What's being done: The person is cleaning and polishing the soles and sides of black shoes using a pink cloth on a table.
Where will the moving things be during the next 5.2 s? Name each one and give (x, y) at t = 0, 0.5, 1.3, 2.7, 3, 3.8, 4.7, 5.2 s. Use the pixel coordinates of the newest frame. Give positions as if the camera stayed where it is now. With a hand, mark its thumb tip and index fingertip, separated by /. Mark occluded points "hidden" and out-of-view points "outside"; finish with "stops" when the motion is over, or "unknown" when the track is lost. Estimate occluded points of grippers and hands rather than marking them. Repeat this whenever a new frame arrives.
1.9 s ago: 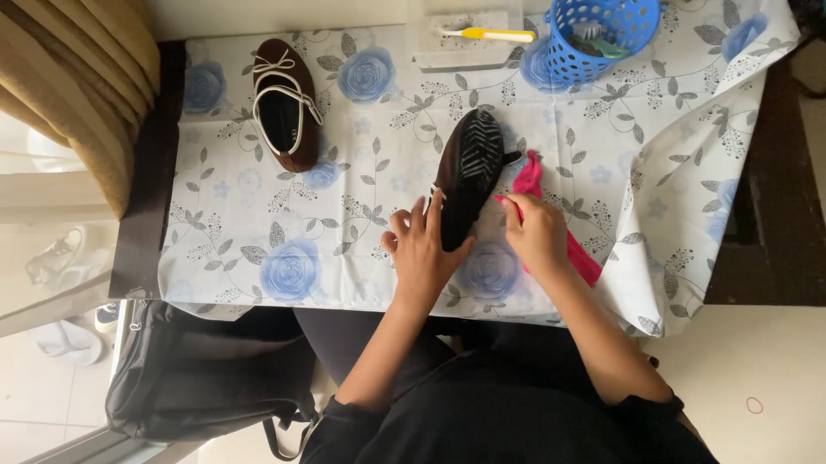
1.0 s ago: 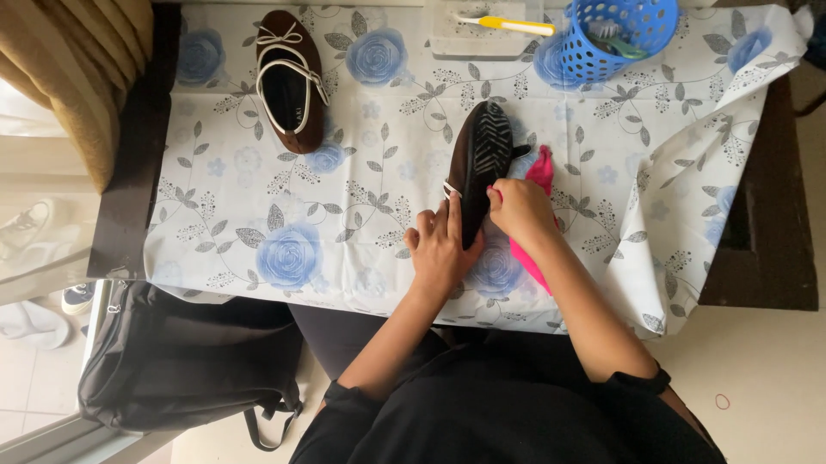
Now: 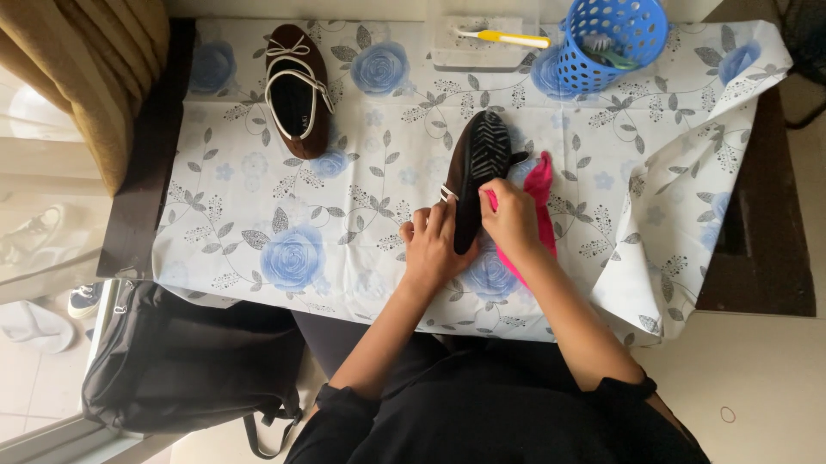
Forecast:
pink cloth: (537, 210) (535, 213) (533, 227) (520, 246) (527, 235) stops
right hand: (479, 192)/(482, 191) (473, 188)/(477, 193) (489, 187)/(491, 187) (495, 198)/(500, 200) (483, 179)/(485, 179) (498, 167)/(502, 172) (505, 177)/(503, 181) (497, 176)/(501, 176)

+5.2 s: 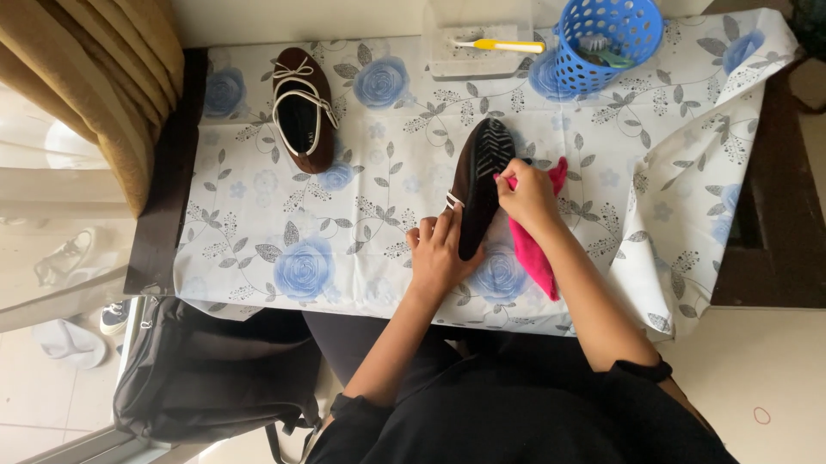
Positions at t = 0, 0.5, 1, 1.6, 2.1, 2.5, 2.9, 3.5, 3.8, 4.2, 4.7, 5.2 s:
pink cloth: (532, 241) (532, 237) (542, 239) (538, 237) (536, 242) (537, 238) (550, 203) (546, 236) (545, 203) (522, 209) (503, 173) (502, 163)
right hand: (498, 180)/(502, 179) (494, 183)/(497, 180) (509, 183)/(495, 177) (510, 207)/(511, 205) (515, 194)/(512, 192) (511, 205)/(515, 201) (490, 206)/(495, 207) (546, 172)/(549, 175) (479, 196)/(480, 193) (524, 182)/(518, 176) (504, 188)/(491, 174) (496, 193)/(485, 189)

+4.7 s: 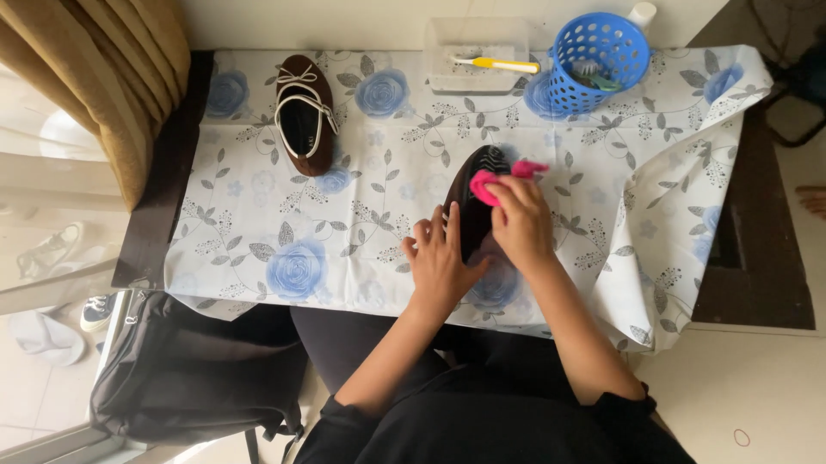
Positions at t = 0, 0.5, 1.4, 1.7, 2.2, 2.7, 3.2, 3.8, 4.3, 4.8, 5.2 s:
pink cloth: (497, 184) (496, 175) (499, 172) (518, 176) (523, 189) (527, 190) (525, 213) (529, 196) (515, 193) (530, 192) (523, 197)
left hand: (483, 263)/(452, 207) (474, 258)/(453, 212) (475, 257)/(453, 216) (475, 257)/(454, 217) (475, 257)/(456, 217) (476, 256)/(458, 217) (497, 246)/(454, 203) (489, 247)/(457, 203) (489, 245)/(459, 204) (488, 245)/(460, 205) (474, 243)/(460, 195)
right hand: (497, 199)/(485, 185) (490, 203)/(479, 199) (485, 205)/(478, 200) (510, 211)/(503, 203) (477, 211)/(470, 208) (483, 206)/(475, 204) (521, 199)/(515, 192) (478, 202)/(467, 200) (491, 185)/(479, 187) (486, 196)/(475, 194) (485, 197)/(475, 195)

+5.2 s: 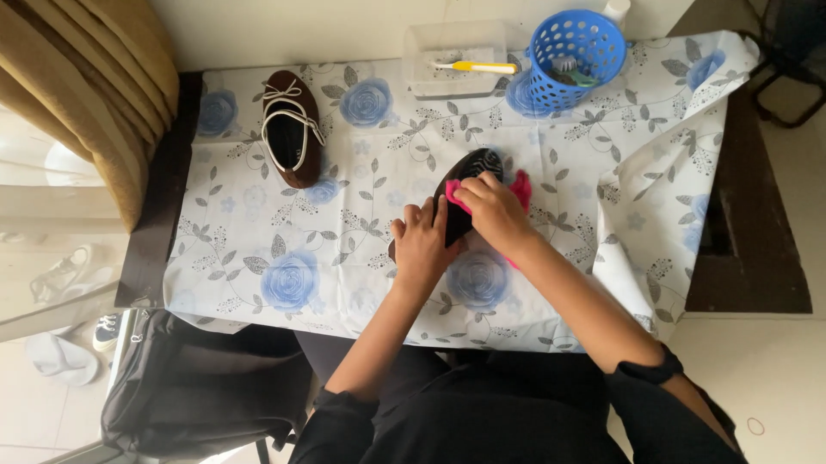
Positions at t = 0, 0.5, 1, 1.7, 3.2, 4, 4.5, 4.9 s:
pink cloth: (505, 197) (497, 219) (499, 205) (495, 214) (493, 246) stops
right hand: (467, 199)/(457, 198) (473, 203)/(483, 186) (461, 208)/(463, 199) (465, 203)/(466, 204) (467, 204)/(466, 205) (490, 214)/(490, 211) stops

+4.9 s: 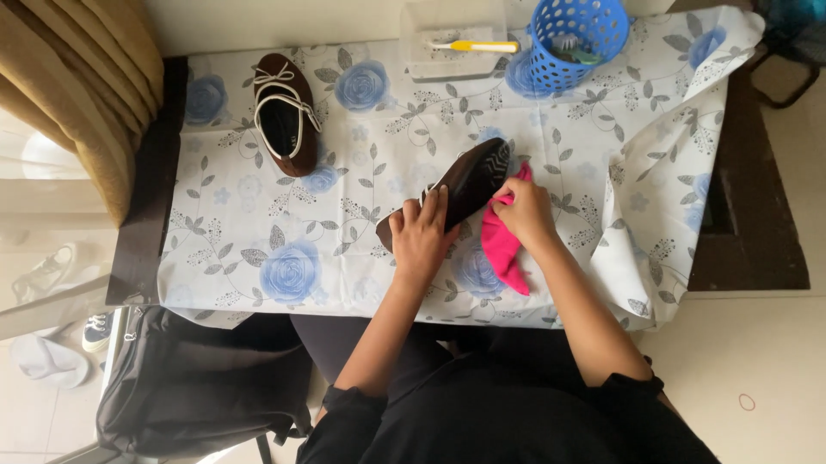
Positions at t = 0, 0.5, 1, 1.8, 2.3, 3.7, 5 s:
right hand: (495, 203)/(495, 197) (486, 199)/(487, 192) (478, 195)/(481, 191) (482, 198)/(485, 193) (477, 199)/(480, 195) (467, 173)/(469, 172) (500, 182)/(500, 179)

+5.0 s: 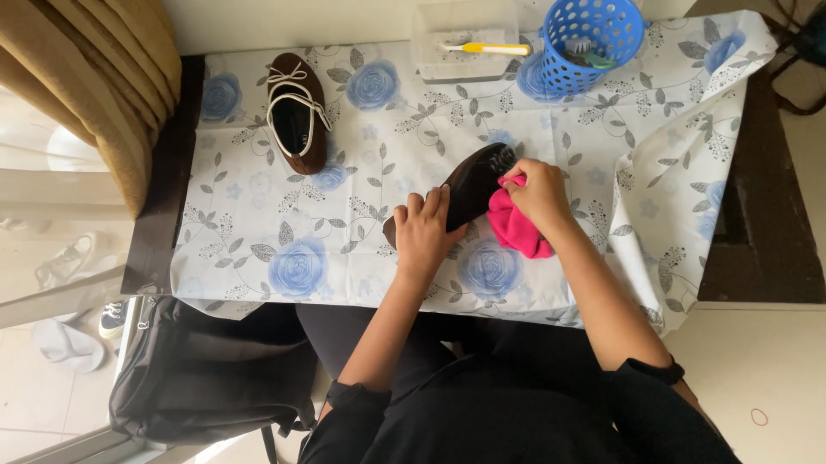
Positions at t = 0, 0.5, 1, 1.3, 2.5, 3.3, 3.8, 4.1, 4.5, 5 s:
pink cloth: (514, 223) (513, 222) (514, 229) (508, 219) (514, 231) (515, 232) (533, 229) (542, 226) (535, 233) (539, 232)
right hand: (507, 185)/(507, 181) (504, 185)/(503, 182) (511, 204)/(508, 201) (494, 173)/(494, 168) (510, 201)/(509, 198) (511, 198)/(508, 196) (467, 227)/(463, 229) (485, 225)/(482, 224) (475, 226)/(481, 226) (481, 219)/(486, 219)

